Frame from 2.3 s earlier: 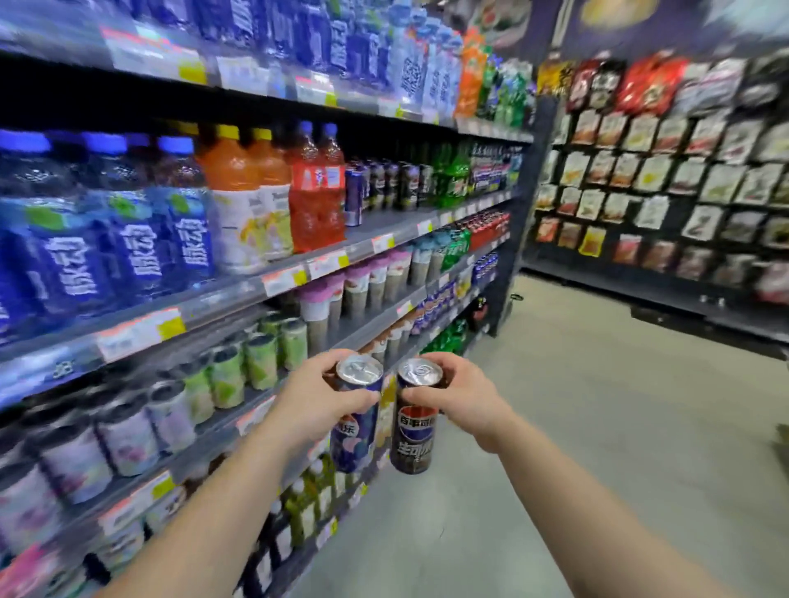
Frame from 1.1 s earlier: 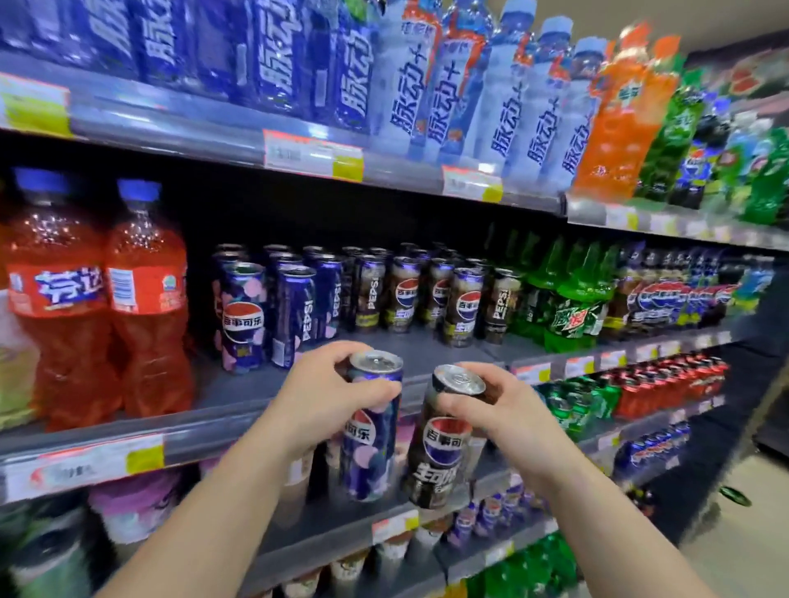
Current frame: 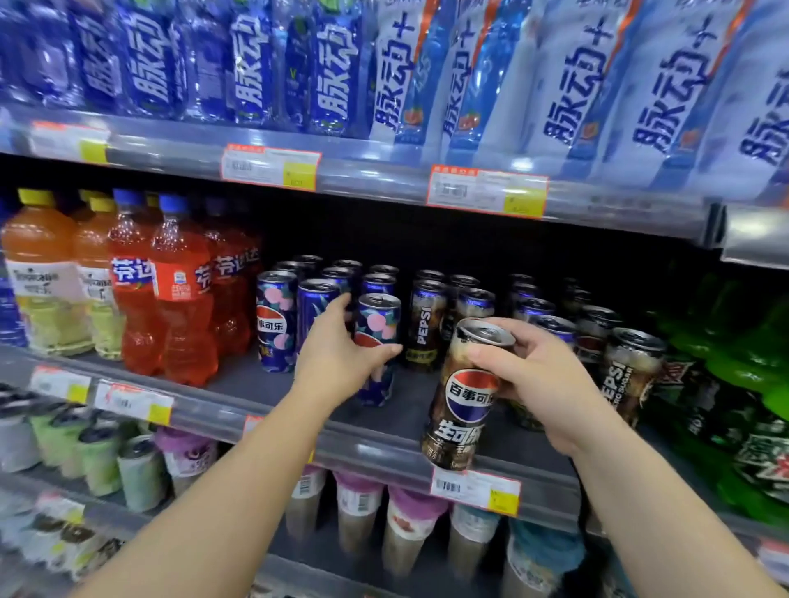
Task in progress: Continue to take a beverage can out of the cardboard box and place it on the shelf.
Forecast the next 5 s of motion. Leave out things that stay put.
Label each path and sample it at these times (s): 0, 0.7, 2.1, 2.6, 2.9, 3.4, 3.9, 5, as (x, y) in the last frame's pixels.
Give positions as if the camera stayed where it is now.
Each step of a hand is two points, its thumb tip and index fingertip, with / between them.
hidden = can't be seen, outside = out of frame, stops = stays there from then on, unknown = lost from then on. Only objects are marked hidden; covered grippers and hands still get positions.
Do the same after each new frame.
blue peach Pepsi can: (376, 348) (372, 336) (369, 330) (369, 330) (369, 330) (369, 330) hidden hidden
black Pepsi can: (466, 395) (452, 373) (425, 342) (425, 342) (425, 342) hidden hidden hidden
left hand: (406, 348)/(350, 293) (381, 381)/(356, 365) (418, 390)/(404, 378) (408, 385)/(386, 364) (389, 391)/(377, 368) outside outside outside
right hand: (464, 349)/(465, 325) (446, 331)/(456, 311) (431, 406)/(443, 355) (425, 404)/(439, 359) (386, 408)/(395, 373) outside outside outside

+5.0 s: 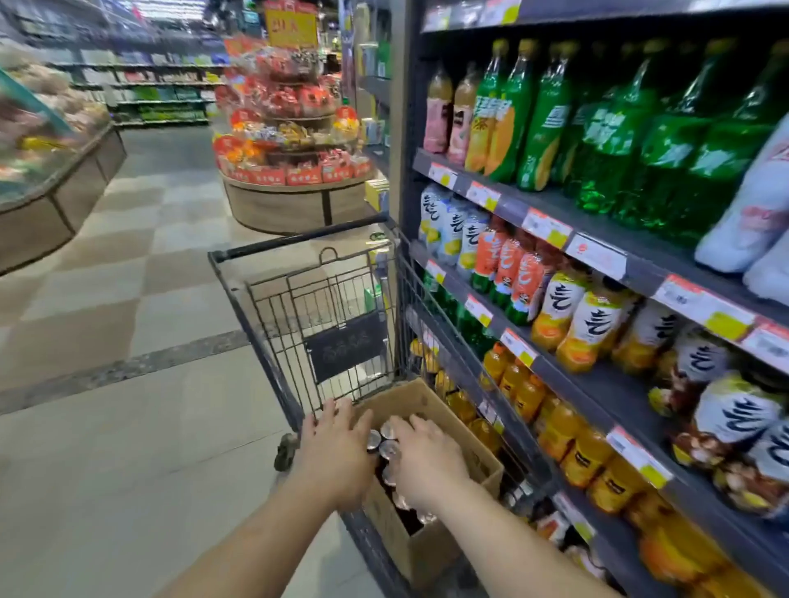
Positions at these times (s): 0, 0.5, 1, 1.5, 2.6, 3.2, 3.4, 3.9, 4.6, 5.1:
blue peach Pepsi can: hidden (389, 471) (389, 471) (389, 471) (384, 469) (389, 468) (405, 465) (441, 405) outside hidden
black Pepsi can: hidden (410, 457) (410, 457) (408, 446) (434, 444) (432, 449) (434, 442) (462, 401) outside hidden
left hand: (373, 445)/(370, 400) (408, 387)/(417, 364) (404, 416)/(418, 395) (399, 430)/(410, 396) (391, 434)/(409, 425) (389, 434)/(395, 435) (394, 424)/(408, 424) (422, 371)/(459, 346) outside unknown
right hand: (392, 457)/(393, 407) (448, 404)/(457, 382) (426, 434)/(441, 422) (400, 443)/(418, 441) (418, 447)/(439, 427) (415, 451)/(437, 431) (416, 446)/(438, 424) (439, 407)/(470, 388) unknown

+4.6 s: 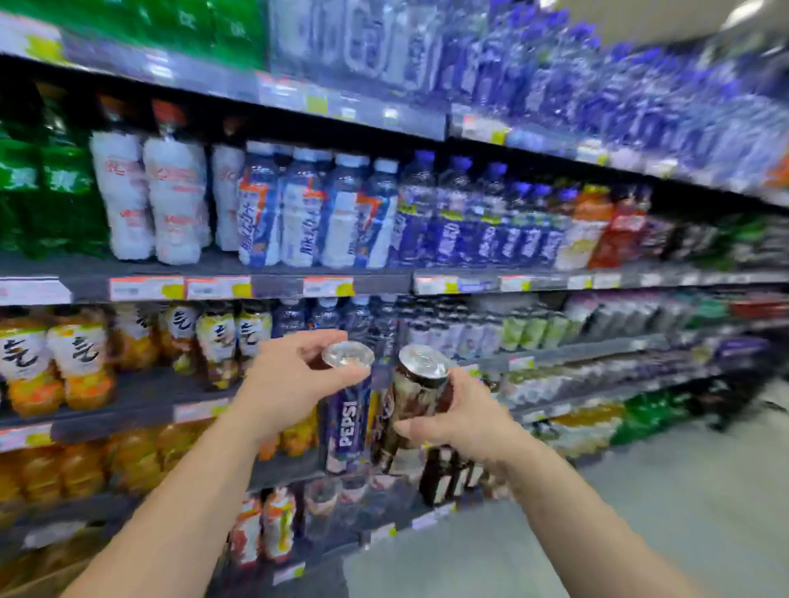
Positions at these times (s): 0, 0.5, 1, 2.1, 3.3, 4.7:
blue peach Pepsi can: (346, 407) (641, 374) (690, 312) (651, 243) (625, 245) (627, 245)
black Pepsi can: (409, 411) (716, 393) (745, 323) (701, 246) (680, 240) (687, 242)
left hand: (373, 376)/(353, 341) (667, 349)/(637, 327) (717, 299)/(689, 287) (660, 223)/(639, 212) (630, 259)/(617, 246) (677, 261)/(658, 247)
right hand: (394, 434)/(406, 379) (691, 405)/(702, 379) (730, 335)/(731, 320) (686, 252)/(681, 244) (669, 244)/(655, 233) (673, 244)/(671, 236)

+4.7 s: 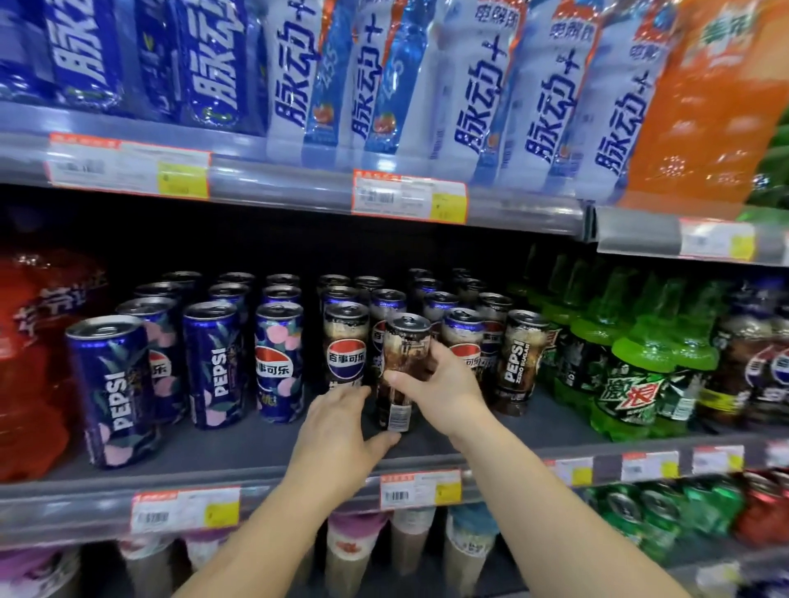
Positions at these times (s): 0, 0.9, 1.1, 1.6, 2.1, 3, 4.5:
black Pepsi can: (402, 372) (397, 355) (397, 354) (391, 361) hidden hidden hidden
left hand: (400, 426)/(369, 374) (380, 437)/(357, 378) (379, 438)/(357, 378) (296, 441)/(266, 388) unknown
right hand: (384, 372)/(395, 345) (381, 401)/(411, 380) (384, 401)/(408, 381) (316, 444)/(343, 388) unknown

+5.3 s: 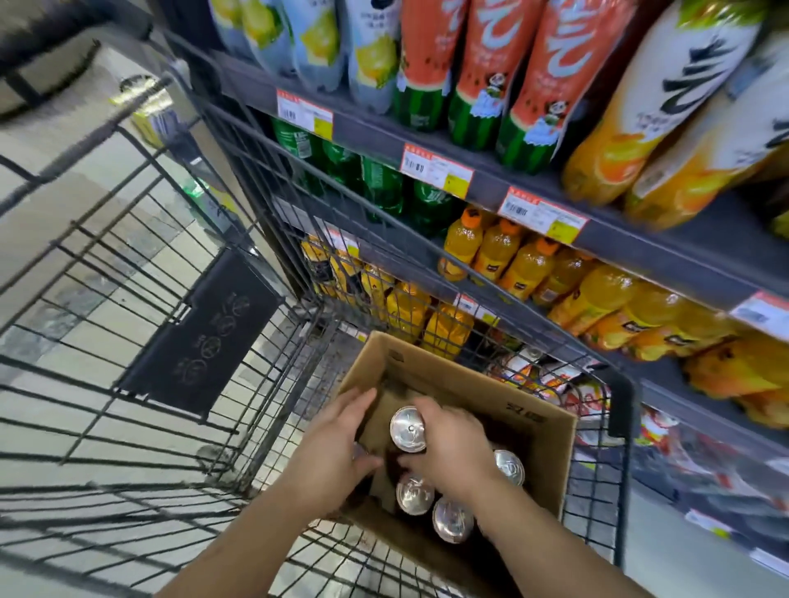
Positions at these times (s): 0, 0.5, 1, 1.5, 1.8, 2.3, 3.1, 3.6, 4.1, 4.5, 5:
blue peach Pepsi can: (409, 432) (424, 370) (364, 369) (369, 368) (378, 366) (593, 340) hidden hidden hidden hidden hidden
blue peach Pepsi can: hidden (352, 465) (352, 465) (353, 463) (385, 463) (782, 527) hidden hidden hidden hidden hidden
left hand: (382, 453)/(377, 381) (434, 410)/(428, 337) (382, 416)/(378, 351) (383, 411)/(378, 351) (395, 409)/(386, 349) (619, 411)/(560, 278) unknown
right hand: (396, 457)/(408, 406) (415, 407)/(412, 315) (383, 483)/(384, 421) (359, 484)/(352, 433) (376, 493)/(380, 434) (644, 509)/(696, 412) unknown

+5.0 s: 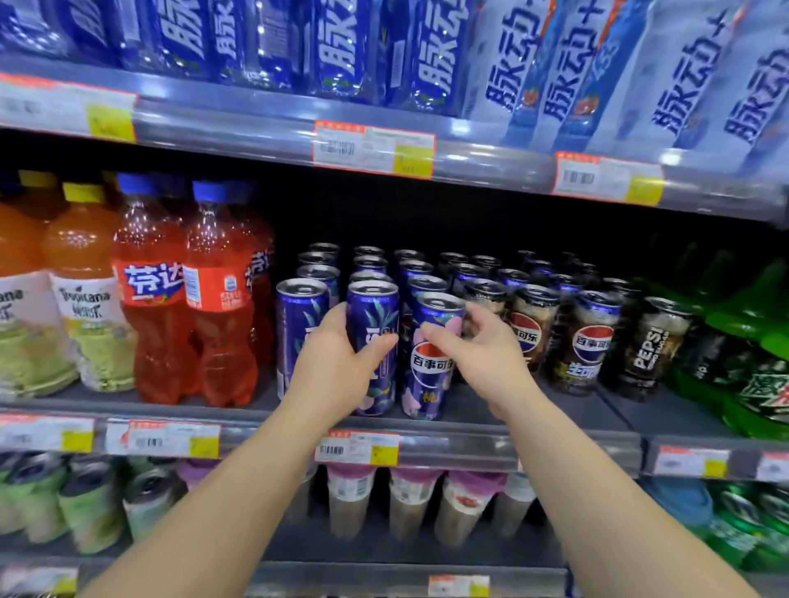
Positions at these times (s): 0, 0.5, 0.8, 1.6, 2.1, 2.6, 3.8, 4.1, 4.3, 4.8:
blue peach Pepsi can: (372, 346) (363, 343) (342, 339) (432, 354) (438, 352) (437, 349) hidden hidden hidden hidden
blue peach Pepsi can: (432, 355) (429, 353) (396, 351) (378, 350) (378, 350) (378, 350) hidden hidden hidden hidden
left hand: (389, 333)/(372, 312) (383, 332)/(361, 299) (362, 328)/(348, 303) (453, 353)/(430, 322) (356, 360)/(323, 316) (315, 410)/(287, 362) unknown
right hand: (424, 329)/(447, 321) (413, 350)/(448, 321) (382, 395)/(400, 367) (404, 427)/(419, 372) (418, 399)/(431, 366) (372, 424)/(389, 390) unknown

